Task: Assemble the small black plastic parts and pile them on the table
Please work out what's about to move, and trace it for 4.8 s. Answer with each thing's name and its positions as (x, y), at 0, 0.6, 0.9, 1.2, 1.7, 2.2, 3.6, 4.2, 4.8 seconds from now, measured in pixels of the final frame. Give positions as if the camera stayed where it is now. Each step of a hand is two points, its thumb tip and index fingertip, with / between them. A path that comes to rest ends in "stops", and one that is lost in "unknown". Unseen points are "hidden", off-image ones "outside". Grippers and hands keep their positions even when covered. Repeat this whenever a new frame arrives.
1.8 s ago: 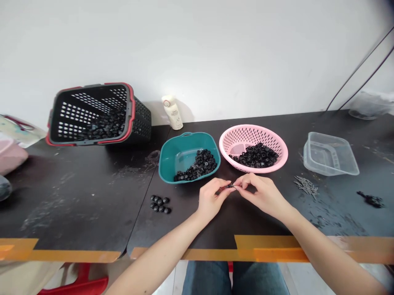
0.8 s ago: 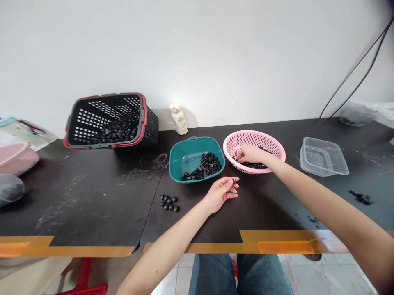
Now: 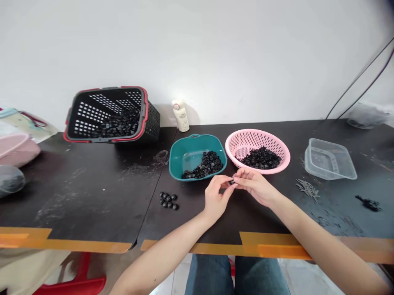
right hand: (236, 180)/(238, 177) (240, 180)/(237, 173) (240, 180)/(241, 176) (239, 181)/(242, 177) (239, 181)/(245, 179) (238, 180)/(244, 179) (241, 183)/(240, 180) (241, 184)/(243, 184) (240, 185)/(243, 185)

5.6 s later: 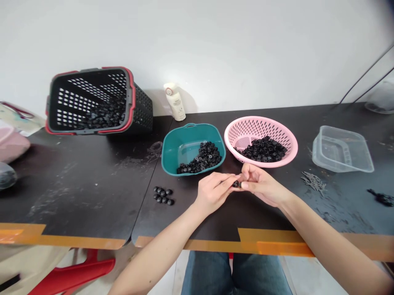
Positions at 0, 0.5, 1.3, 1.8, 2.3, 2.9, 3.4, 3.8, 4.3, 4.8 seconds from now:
small black plastic wheel piece: (236, 184) (237, 185) (235, 177) (194, 195) (159, 210) stops
thin metal pin: hidden hidden hidden hidden hidden hidden hidden (306, 171) (238, 184) (238, 186)
left hand: (234, 187)/(239, 178) (236, 189)/(239, 179) (233, 184)/(238, 174) (176, 207)/(176, 203) (179, 167)/(180, 162) (231, 184)/(222, 182) (247, 191)/(242, 187) (247, 192)/(243, 187) (247, 194)/(237, 190) (247, 193)/(237, 192)
right hand: (242, 186)/(249, 179) (242, 186)/(252, 182) (240, 177)/(241, 174) (226, 192)/(226, 187) (226, 195)/(224, 192) (278, 190)/(275, 188) (303, 177)/(302, 178) (304, 172)/(305, 174) (242, 185)/(246, 182) (243, 187)/(247, 186)

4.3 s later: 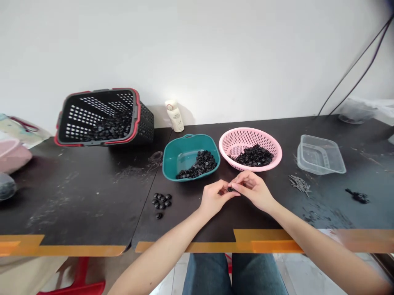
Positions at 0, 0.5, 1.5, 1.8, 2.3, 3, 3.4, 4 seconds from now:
small black plastic wheel piece: (230, 189) (231, 189) (234, 182) (231, 180) (231, 182) (226, 176) stops
thin metal pin: (231, 186) (231, 188) (236, 180) (233, 178) hidden hidden hidden hidden
small black plastic cap: hidden hidden hidden (241, 155) (234, 168) (235, 172) (231, 175) (230, 177)
left hand: (240, 195)/(231, 192) (240, 195)/(231, 194) (233, 184)/(233, 180) (230, 182)/(230, 180) (231, 185)/(231, 181) (226, 183)/(224, 177) (228, 186)/(229, 178) (227, 185)/(228, 178)
right hand: (234, 186)/(238, 184) (235, 189)/(239, 187) (245, 166)/(245, 161) (243, 155)/(241, 156) (238, 168)/(230, 164) (237, 172)/(233, 168) (234, 176)/(232, 172) (233, 179)/(237, 176)

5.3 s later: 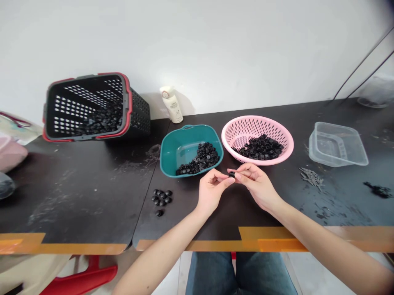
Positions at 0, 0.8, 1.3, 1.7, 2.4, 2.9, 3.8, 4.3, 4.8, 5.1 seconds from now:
small black plastic wheel piece: (232, 175) (234, 182) (233, 183) (233, 178) (194, 189) (171, 195) stops
left hand: (234, 179)/(225, 181) (239, 188)/(237, 174) (239, 188)/(239, 176) (233, 184)/(233, 168) (172, 206)/(177, 202) (172, 160)/(174, 152) (220, 172)/(215, 163) (239, 179)/(237, 187) (240, 184)/(237, 189) (243, 191)/(238, 186)
right hand: (237, 175)/(239, 172) (237, 193)/(239, 178) (237, 190)/(246, 183) (238, 185)/(240, 175) (228, 190)/(224, 181) (273, 185)/(265, 174) (316, 176)/(311, 173) (304, 178)/(306, 180) (301, 172)/(299, 172) (297, 173)/(297, 175)

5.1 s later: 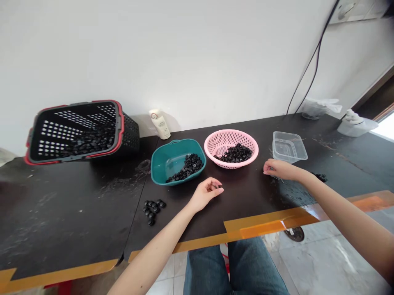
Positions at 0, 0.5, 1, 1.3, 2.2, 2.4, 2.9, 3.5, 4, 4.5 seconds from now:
small black plastic wheel piece: (220, 187) (221, 188) (213, 181) (215, 185) (216, 183) (215, 183) (209, 181) stops
thin metal pin: (264, 172) (243, 181) (215, 180) (217, 184) (217, 180) hidden hidden hidden hidden hidden
small black plastic cap: hidden hidden hidden hidden (215, 155) (215, 152) (211, 179) stops
left hand: (224, 190)/(221, 187) (224, 192)/(220, 187) (216, 184)/(213, 180) (219, 186)/(216, 185) (214, 181)/(217, 181) (215, 182)/(216, 180) (212, 185)/(209, 181) stops
right hand: (266, 172)/(267, 173) (246, 180)/(247, 180) (218, 181)/(223, 180) (220, 184)/(225, 184) (214, 159)/(212, 159) (218, 155)/(215, 155) (213, 180)/(210, 177) stops

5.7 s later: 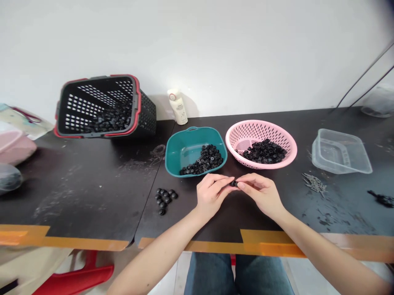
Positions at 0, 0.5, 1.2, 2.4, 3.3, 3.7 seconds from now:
small black plastic wheel piece: (234, 183) (234, 185) (234, 186) (235, 190) (195, 200) (178, 204)
left hand: (235, 188)/(235, 178) (235, 190)/(234, 182) (237, 191)/(237, 181) (239, 196)/(240, 186) (208, 200)/(210, 193) (169, 200)/(172, 190)
right hand: (239, 187)/(238, 183) (238, 187)/(239, 186) (238, 187)/(241, 182) (236, 191)/(233, 192) (241, 178)/(235, 180) (237, 182)/(233, 183)

